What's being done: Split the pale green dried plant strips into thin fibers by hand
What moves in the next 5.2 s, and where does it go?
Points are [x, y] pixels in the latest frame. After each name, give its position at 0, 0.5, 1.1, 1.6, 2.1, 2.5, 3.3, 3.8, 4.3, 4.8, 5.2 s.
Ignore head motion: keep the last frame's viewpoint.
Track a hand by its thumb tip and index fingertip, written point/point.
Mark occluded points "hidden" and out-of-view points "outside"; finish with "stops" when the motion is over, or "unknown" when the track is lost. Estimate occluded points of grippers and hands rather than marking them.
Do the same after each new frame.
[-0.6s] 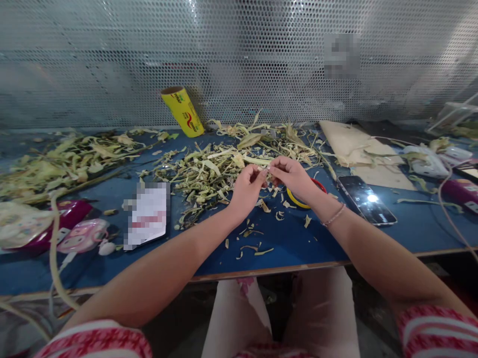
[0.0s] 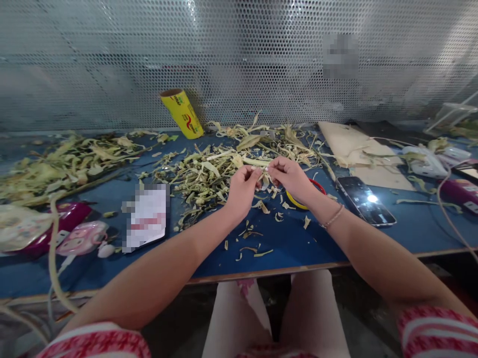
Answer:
left hand: [261, 168]/[258, 175] [269, 170]/[266, 173] [259, 162]/[261, 169] [257, 165]/[261, 168] [263, 169]/[256, 168] [267, 174]/[265, 170] [266, 170]/[263, 173] [264, 166]/[261, 173] [260, 170]/[261, 175] [266, 174]/[266, 176] [269, 175]/[267, 176]
right hand: [264, 168]/[270, 172] [265, 166]/[271, 170] [272, 164]/[270, 164] [269, 176]/[262, 176] [267, 171]/[265, 176] [268, 169]/[268, 170] [266, 169]/[270, 167] [265, 173]/[264, 163] [269, 173]/[266, 172] [270, 172]/[265, 173] [269, 170]/[269, 169]

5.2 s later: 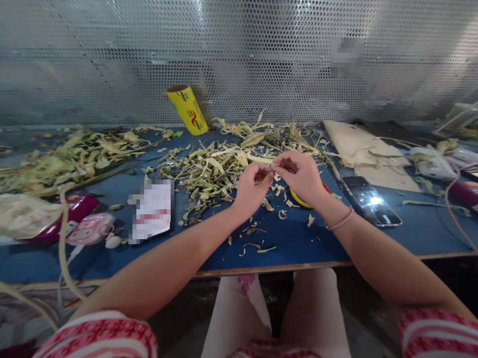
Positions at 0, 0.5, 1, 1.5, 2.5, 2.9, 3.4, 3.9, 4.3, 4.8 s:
left hand: [274, 172]/[272, 174] [275, 170]/[271, 173] [269, 168]/[268, 173] [273, 170]/[271, 177] [269, 167]/[271, 173] [270, 169]/[272, 174] [271, 169]/[271, 173] [269, 170]/[270, 173] [269, 171]/[271, 173] [267, 170]/[265, 164]

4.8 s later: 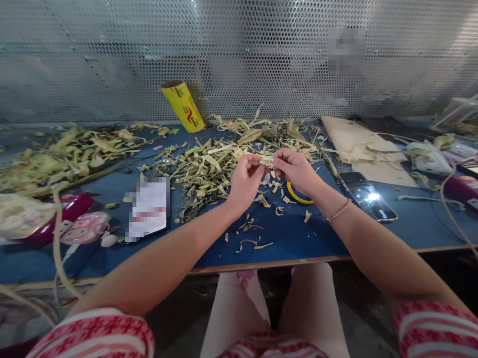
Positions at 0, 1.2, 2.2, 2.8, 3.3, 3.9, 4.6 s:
left hand: [264, 166]/[261, 161] [272, 165]/[270, 166] [274, 162]/[269, 169] [277, 169]/[274, 172] stops

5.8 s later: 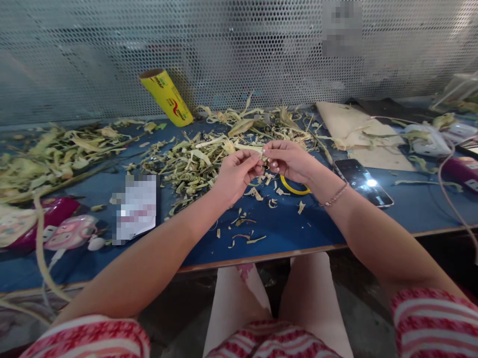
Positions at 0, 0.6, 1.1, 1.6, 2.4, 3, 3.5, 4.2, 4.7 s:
left hand: [263, 154]/[258, 159] [266, 157]/[260, 156] [262, 154]/[258, 156] [261, 154]/[260, 156] [260, 157]/[258, 157] [259, 157]/[256, 156] [266, 162]/[257, 158] [258, 161]/[257, 157] [264, 165]/[257, 162]

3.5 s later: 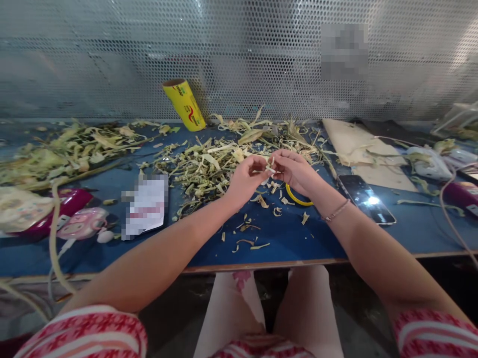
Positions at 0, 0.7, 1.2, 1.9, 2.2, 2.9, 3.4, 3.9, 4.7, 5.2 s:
scissors with yellow and red handles: [297, 191] [297, 191] [297, 191] [297, 191] [297, 191] [297, 191] [297, 191] [291, 184] [283, 174] [272, 185]
broad pale green dried plant strip: hidden hidden hidden [206, 143] [222, 120] [266, 168] [260, 167] [249, 167] [245, 156] [251, 162]
left hand: [275, 172]/[267, 167] [267, 170]/[266, 166] [273, 174]/[266, 171] [206, 150]/[212, 154] [229, 128]/[230, 132] [267, 175]/[264, 176] [264, 169]/[262, 169] [250, 159]/[246, 158] [242, 152]/[242, 156] [255, 158]/[253, 162]
right hand: [270, 155]/[274, 161] [267, 164]/[270, 164] [265, 164]/[270, 169] [261, 175]/[264, 185] [263, 167]/[263, 174] [266, 160]/[261, 159] [261, 165]/[260, 162] unknown

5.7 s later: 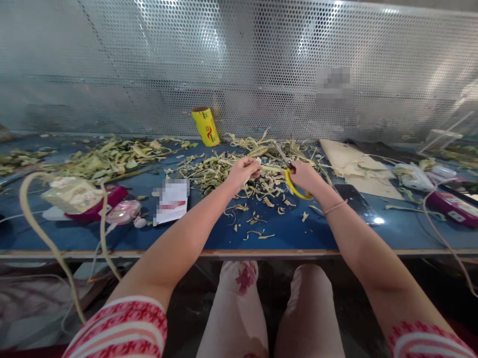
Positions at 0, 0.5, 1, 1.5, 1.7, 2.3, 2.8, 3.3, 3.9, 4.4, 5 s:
scissors with yellow and red handles: [291, 172] [307, 191] stops
broad pale green dried plant strip: [258, 164] [266, 173] [272, 174] [274, 177] [273, 177] [273, 177] [272, 179] [272, 181] [273, 179] stops
left hand: [260, 162]/[258, 166] [269, 170]/[265, 170] [273, 169]/[270, 175] [274, 172]/[269, 172] [272, 174]/[270, 172] [272, 176]/[271, 175] [272, 177]/[272, 178] [271, 175]/[270, 176] [273, 175]/[271, 176] [270, 177]/[265, 175] [273, 177]/[269, 174]
right hand: [285, 175]/[288, 175] [275, 172]/[272, 165] [269, 174]/[272, 175] [270, 176]/[271, 175] [271, 176]/[272, 175] [267, 173]/[273, 176] [266, 177]/[273, 177] stops

